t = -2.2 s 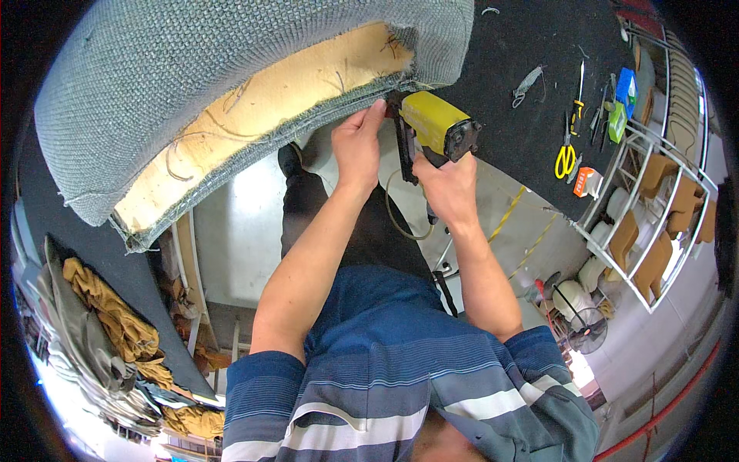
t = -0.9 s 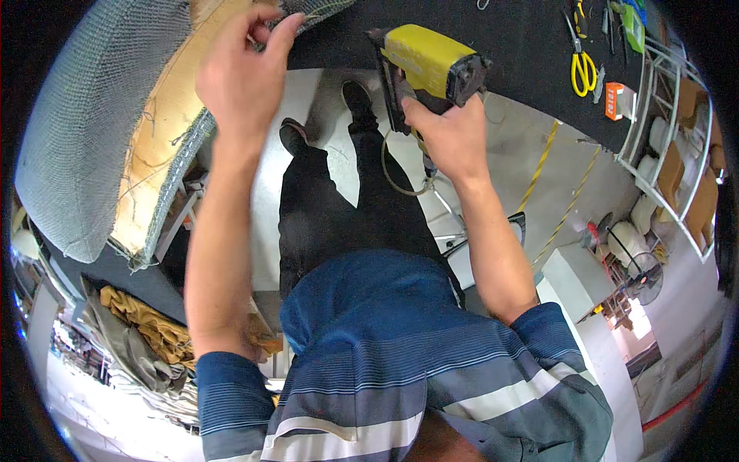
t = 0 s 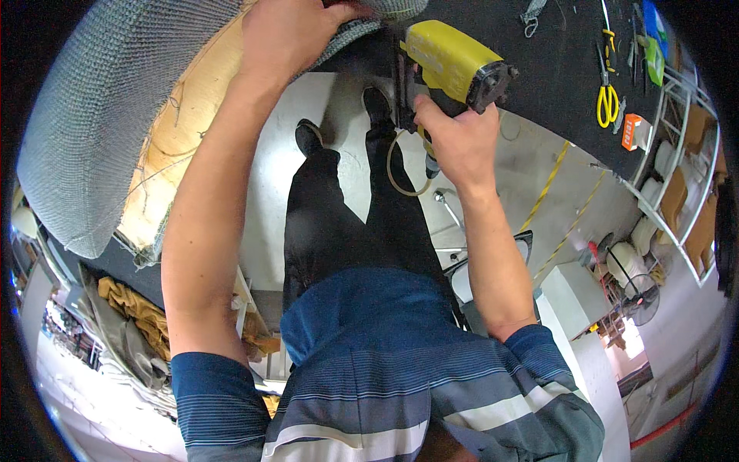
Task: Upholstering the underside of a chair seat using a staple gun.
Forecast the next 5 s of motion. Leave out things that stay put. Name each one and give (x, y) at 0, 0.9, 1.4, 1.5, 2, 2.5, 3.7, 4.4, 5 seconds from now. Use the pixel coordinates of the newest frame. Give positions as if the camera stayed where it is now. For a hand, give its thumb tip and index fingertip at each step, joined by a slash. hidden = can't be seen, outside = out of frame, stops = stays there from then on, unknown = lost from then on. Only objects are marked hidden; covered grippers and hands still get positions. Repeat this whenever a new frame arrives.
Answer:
grey upholstered wooden chair seat: (150, 98) (160, 83) (164, 79) (163, 78) (150, 74) (170, 64) hidden hidden hidden
yellow pneumatic staple gun: (451, 69) (436, 67) (428, 69) (422, 71) (414, 60) (512, 12) (526, 5) stops
left hand: (349, 11)/(326, 8) (368, 17)/(350, 6) (367, 20)/(355, 8) (367, 19)/(356, 7) (362, 17)/(347, 7) (282, 118)/(273, 93) unknown
right hand: (421, 99)/(421, 74) (409, 107)/(410, 88) (405, 109)/(417, 84) (407, 109)/(422, 81) (405, 102)/(420, 78) (498, 49)/(513, 10) unknown

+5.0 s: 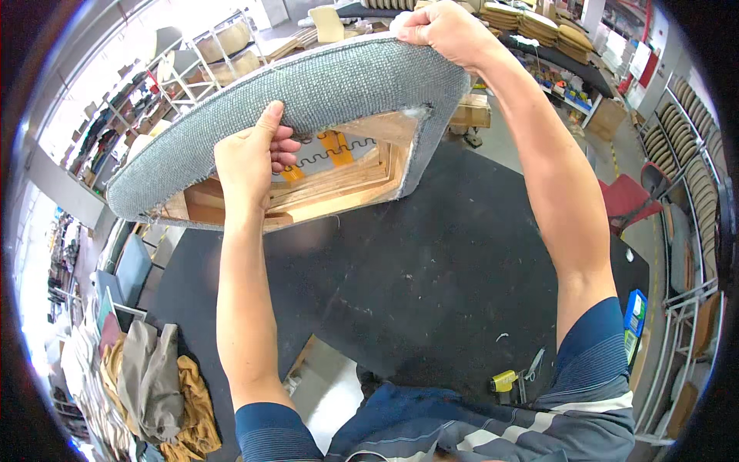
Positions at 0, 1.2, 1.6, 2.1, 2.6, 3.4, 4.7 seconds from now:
grey upholstered wooden chair seat: (306, 129) (274, 155) (296, 200) (396, 274) (389, 297) (370, 300) (370, 282)
left hand: (279, 102)/(287, 132) (313, 120)/(319, 146) (269, 280)/(285, 271) (322, 351)/(339, 337) (400, 374)/(397, 362) (397, 360)/(400, 358) (396, 367)/(399, 362)
right hand: (400, 36)/(403, 39) (453, 49)/(447, 49) (503, 137)/(499, 124) (537, 221)/(547, 209) (430, 376)/(426, 379) (407, 377)/(406, 380) (409, 369)/(416, 364)

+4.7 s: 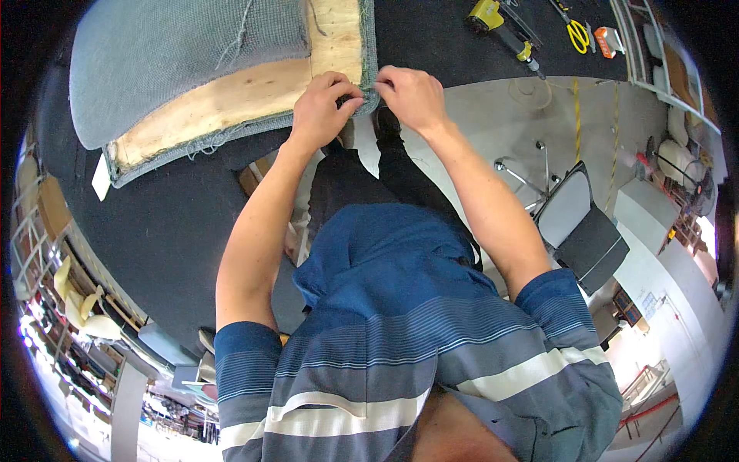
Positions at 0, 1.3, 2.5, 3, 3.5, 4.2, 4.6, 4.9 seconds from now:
grey upholstered wooden chair seat: (219, 64) (212, 54) (214, 57) (212, 57) (215, 49) outside outside outside
left hand: (357, 100)/(355, 93) (356, 88)/(351, 78) (350, 87)/(345, 82) (363, 102)/(365, 95) (363, 108)/(364, 99) (321, 130)/(333, 121) (318, 132)/(322, 119) (326, 132)/(330, 123)
right hand: (373, 87)/(375, 76) (342, 67)/(335, 52) (374, 98)/(375, 104) (371, 99)/(373, 104) (367, 108)/(369, 111) (367, 139)/(364, 136) (341, 137)/(346, 137) (343, 139)/(350, 137)

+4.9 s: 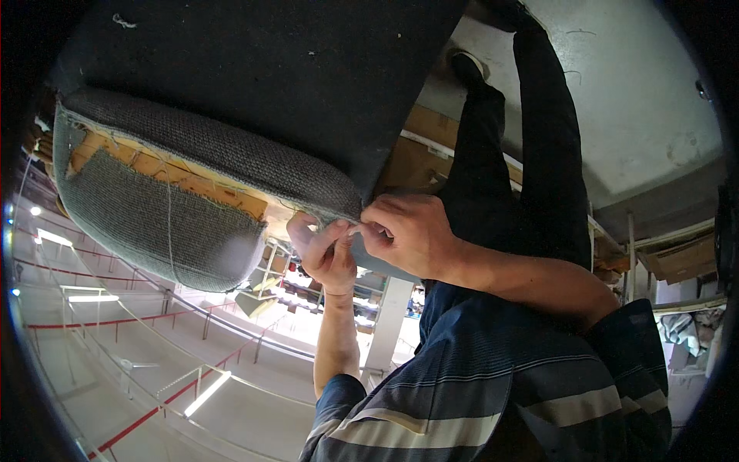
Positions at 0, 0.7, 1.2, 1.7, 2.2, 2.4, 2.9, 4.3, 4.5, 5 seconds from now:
grey upholstered wooden chair seat: (187, 187) (217, 210) (268, 205) (278, 205) (279, 201) (280, 204) (281, 203) (259, 211) stops
yellow pneumatic staple gun: hidden hidden hidden (349, 176) (349, 209) (344, 189) (363, 220) (391, 245) (392, 238) (384, 242)
left hand: (351, 225)/(343, 225) (365, 191)/(350, 186) (365, 192)/(353, 190) (361, 196)/(350, 194) (363, 194)/(353, 191) (362, 192)/(351, 190) (363, 193)/(352, 192) (358, 187)/(341, 183) (359, 184)/(341, 183) (349, 189)/(331, 186)

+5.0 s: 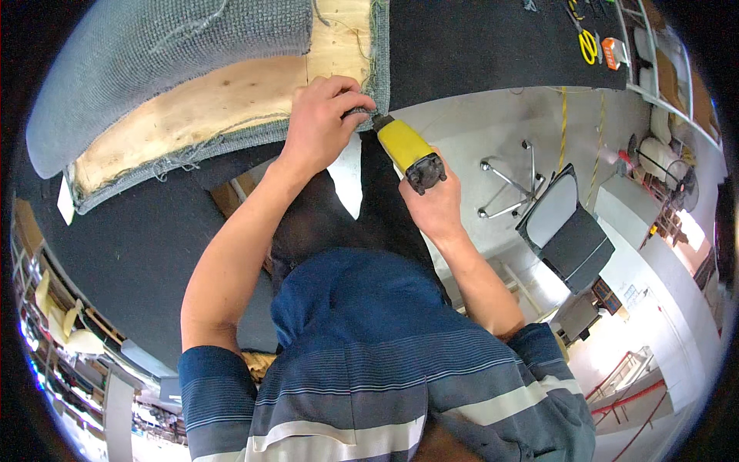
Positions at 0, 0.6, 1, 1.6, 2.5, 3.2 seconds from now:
grey upholstered wooden chair seat: (202, 67) (203, 62) (204, 61) (201, 58) (197, 62) (200, 34)
yellow pneumatic staple gun: (408, 151) (425, 161) (414, 160) (404, 167) (392, 167) (411, 166)
left hand: (361, 117)/(365, 102) (363, 133)/(370, 140) (365, 132)/(370, 143) (357, 131)/(366, 142) (352, 130)/(352, 154) (324, 136)/(333, 138)
right hand: (405, 177)/(414, 152) (404, 189)/(405, 168) (391, 187)/(393, 173) (382, 189)/(385, 175) (369, 187)/(371, 180) (397, 188)/(406, 167)

